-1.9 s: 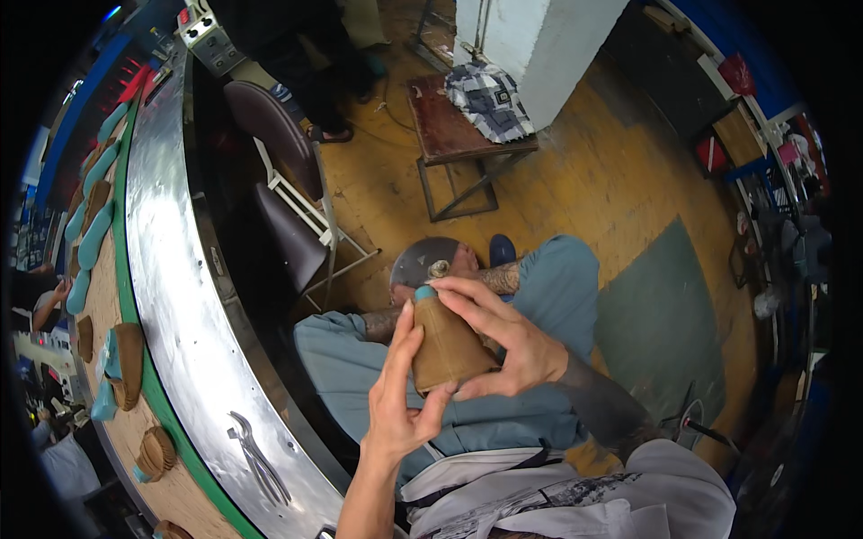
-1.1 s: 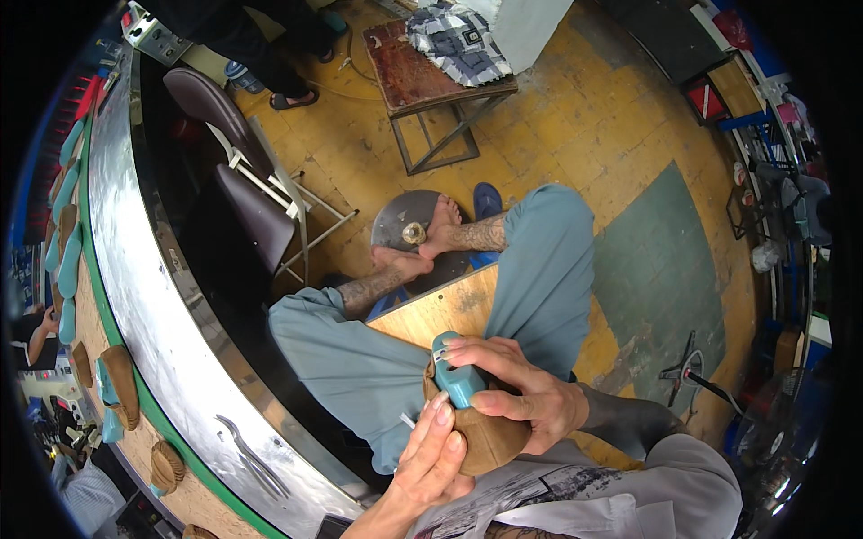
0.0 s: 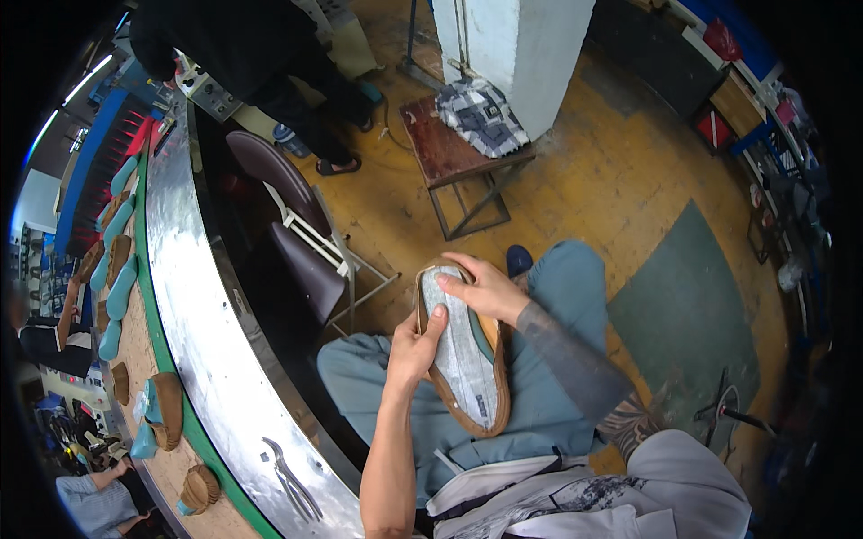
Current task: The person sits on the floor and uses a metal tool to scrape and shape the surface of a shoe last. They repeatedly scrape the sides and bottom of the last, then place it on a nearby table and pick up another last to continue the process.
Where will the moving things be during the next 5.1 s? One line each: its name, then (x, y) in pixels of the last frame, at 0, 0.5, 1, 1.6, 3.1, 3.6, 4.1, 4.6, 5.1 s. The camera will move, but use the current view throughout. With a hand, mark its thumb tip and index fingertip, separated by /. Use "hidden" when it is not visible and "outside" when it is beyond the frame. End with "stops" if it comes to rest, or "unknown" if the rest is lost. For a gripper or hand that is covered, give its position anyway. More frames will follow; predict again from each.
brown shoe on blue last: (464, 348) (461, 349) (460, 339) (462, 327) (463, 333) (416, 295) (395, 289) (381, 287) (387, 282)
metal lasting pliers: (290, 478) (287, 471) (413, 331) (420, 301) (424, 247) (373, 296) (375, 296) (376, 315) (354, 300)
left hand: (439, 309)/(434, 308) (279, 469)/(268, 468) (414, 330)/(424, 327) (423, 326)/(412, 298) (410, 288)/(400, 239) (373, 309)/(358, 263) (380, 298)/(374, 253) (371, 338)/(371, 278) (353, 304)/(319, 272)
right hand: (439, 281)/(444, 256) (442, 278)/(425, 256) (448, 290)/(429, 264) (449, 301)/(431, 263) (451, 300)/(433, 261) (441, 293)/(457, 250) (424, 306)/(419, 265) (421, 304)/(410, 263) (420, 299)/(399, 247)

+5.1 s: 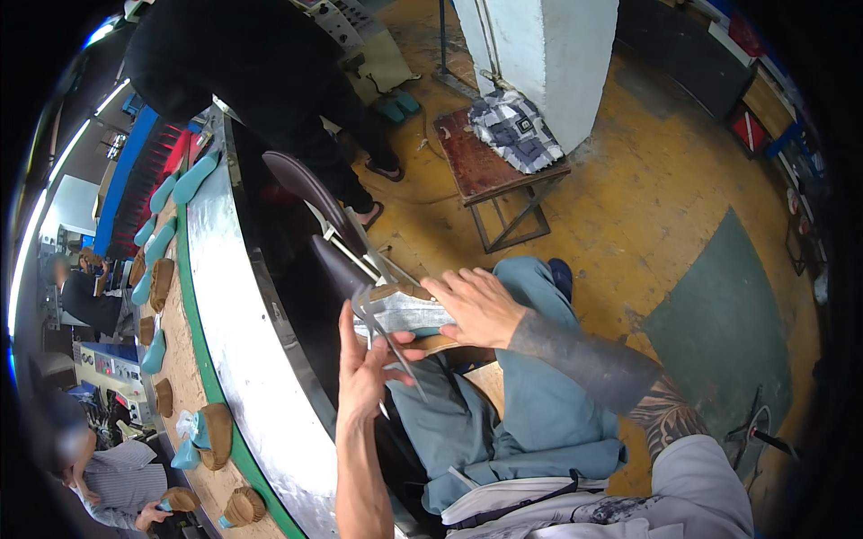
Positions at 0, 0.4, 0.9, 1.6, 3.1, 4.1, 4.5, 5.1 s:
brown shoe on blue last: (415, 314) (408, 315) (407, 315) (405, 320) (412, 310) (420, 307) (420, 323) (435, 345)
metal lasting pliers: (380, 337) (410, 333) (401, 335) (374, 330) (387, 311) (391, 283) (367, 334) (383, 392)
left hand: (380, 338)/(349, 304) (400, 333)/(384, 304) (394, 337)/(375, 309) (376, 357)/(366, 303) (388, 321)/(377, 274) (402, 306)/(379, 266) (371, 340)/(353, 307) (383, 410)/(363, 376)
right hand: (447, 331)/(427, 279) (436, 333)/(401, 277) (439, 328)/(400, 279) (438, 329)/(397, 283) (455, 326)/(459, 291) (479, 305)/(479, 276) (411, 333)/(411, 293) (415, 371)/(409, 321)

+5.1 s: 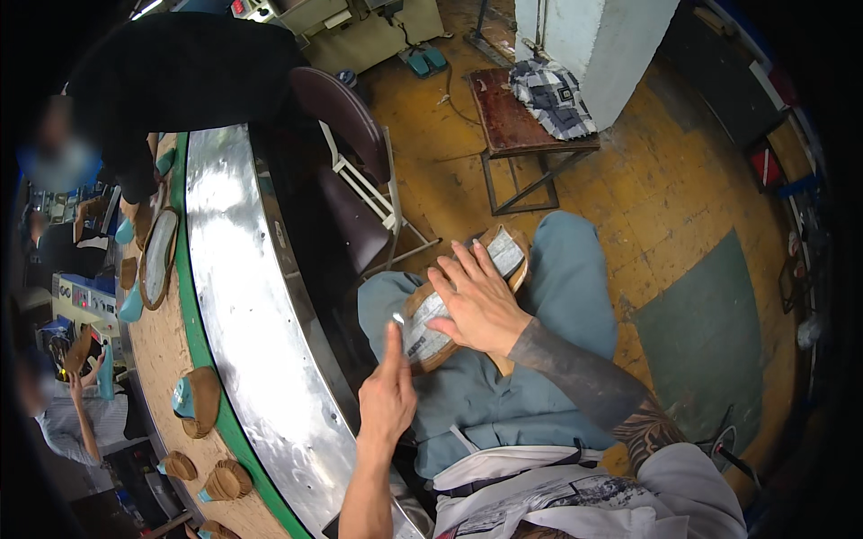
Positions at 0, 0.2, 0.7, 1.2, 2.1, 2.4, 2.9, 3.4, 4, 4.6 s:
brown shoe on blue last: (458, 299) (461, 305) (495, 317) (522, 314) (529, 307) (513, 317) (507, 318) (512, 324) (522, 318) (509, 315)
metal lasting pliers: (398, 344) (376, 338) (443, 351) (489, 335) (493, 333) (483, 345) (486, 345) (511, 251) (519, 287) (490, 345)
left hand: (396, 364)/(378, 324) (380, 354)/(354, 314) (442, 373)/(431, 329) (490, 348)/(494, 328) (480, 352)/(505, 314) (473, 356)/(496, 324) (463, 368)/(492, 326) (489, 275)/(514, 223) (503, 316)/(512, 263) (487, 366)/(486, 320)
right hand: (433, 324)/(434, 269) (440, 330)/(440, 274) (493, 352)/(513, 278) (550, 320)/(560, 307) (550, 347)/(558, 336) (532, 308)/(515, 296) (508, 313)/(510, 285) (507, 315)/(502, 281) (520, 314)/(516, 286) (543, 335)/(515, 333)

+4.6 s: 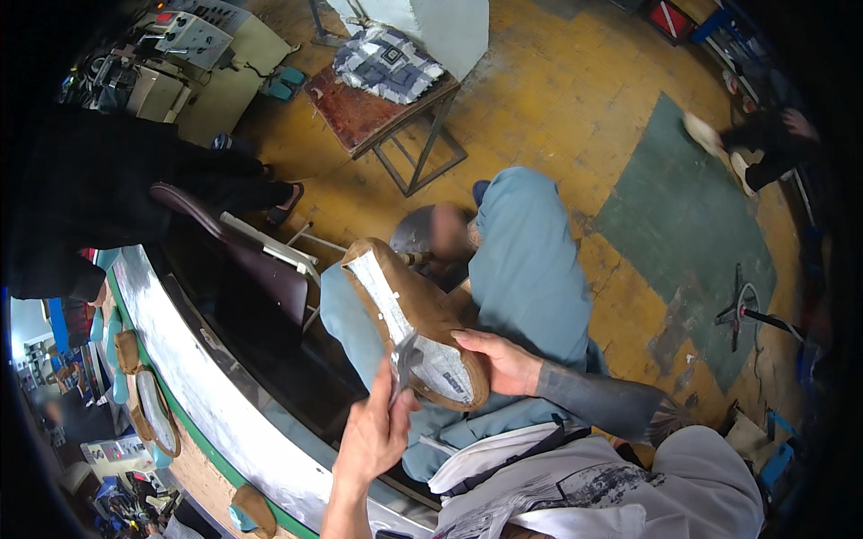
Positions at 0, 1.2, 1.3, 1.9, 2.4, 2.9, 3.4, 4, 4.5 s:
brown shoe on blue last: (415, 326) (419, 323) (420, 323) (426, 321) (429, 319) (430, 319) (438, 318) (430, 322) (421, 320)
metal lasting pliers: (401, 371) (418, 378) (419, 378) (412, 339) (432, 365) (455, 389) (436, 354) (369, 283) (310, 465)
left hand: (406, 392)/(386, 349) (408, 409)/(411, 378) (409, 408)/(411, 377) (411, 387)/(394, 324) (424, 390)/(432, 339) (445, 395)/(462, 353) (424, 378)/(407, 329) (373, 302)/(351, 252) (316, 462)/(306, 465)
right hand: (456, 331)/(434, 336) (449, 357)/(436, 339) (448, 357)/(437, 339) (447, 349)/(434, 335) (446, 372)/(435, 332) (462, 383)/(459, 319) (461, 373)/(457, 316) (447, 328)/(465, 307) (372, 289)/(378, 247)

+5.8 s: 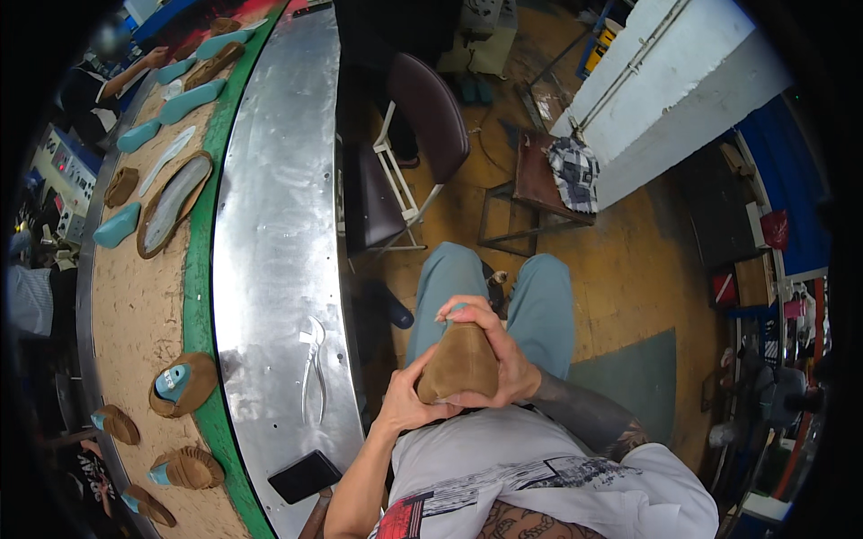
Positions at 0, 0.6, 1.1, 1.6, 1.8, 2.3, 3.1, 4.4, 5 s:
brown shoe on blue last: (460, 364) (452, 411) (175, 313) (147, 341) (144, 331) (144, 331) hidden hidden hidden
brown shoe on blue last: (183, 384) (183, 384) (183, 384) (183, 384) (174, 390) (207, 383) (538, 336) (523, 430) (524, 429)
left hand: (457, 408)/(447, 345) (439, 403)/(429, 369) (179, 302)/(183, 309) (168, 307)/(152, 322) (178, 341)/(152, 356) (210, 420)/(171, 400) (549, 309)/(558, 278) (505, 432)/(538, 409) (511, 432)/(543, 407)
right hand: (447, 402)/(452, 318) (444, 454)/(445, 346) (497, 314)/(502, 273) (509, 292)/(510, 273) (510, 289)/(510, 268) (434, 346)/(417, 299) (554, 331)/(565, 290) (543, 448)/(592, 372) (541, 445)/(587, 375)

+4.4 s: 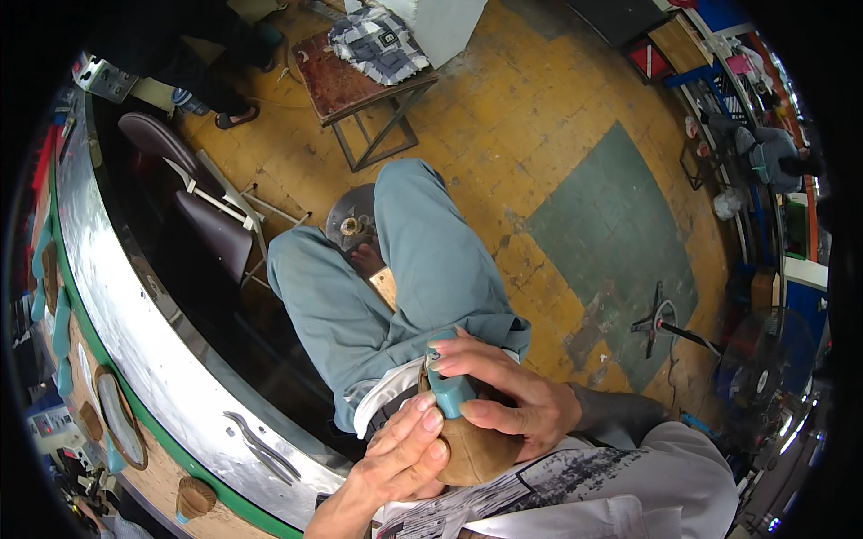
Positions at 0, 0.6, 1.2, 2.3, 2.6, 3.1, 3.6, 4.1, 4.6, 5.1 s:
metal lasting pliers: (262, 446) (262, 446) (262, 446) (262, 446) (262, 446) (262, 446) (262, 446) (228, 430) (307, 228) (269, 224)
brown shoe on blue last: (469, 424) (472, 419) (456, 409) (371, 282) (372, 282) (371, 289) (367, 293) stops
left hand: (441, 453)/(446, 441) (448, 447)/(449, 437) (438, 463)/(459, 462) (368, 290)/(345, 265) (359, 283)/(351, 277) (330, 219)/(331, 205) (267, 282)/(255, 270) (233, 435)/(245, 427) (296, 235)/(296, 204) (290, 248)/(282, 214)
right hand: (474, 480)/(463, 419) (474, 472)/(466, 412) (459, 445)/(442, 391) (336, 220)/(337, 191) (336, 232)/(336, 203) (339, 238)/(325, 209) (339, 241)/(322, 214) (342, 233)/(319, 206) (339, 236)/(319, 207) (341, 241)/(320, 213)

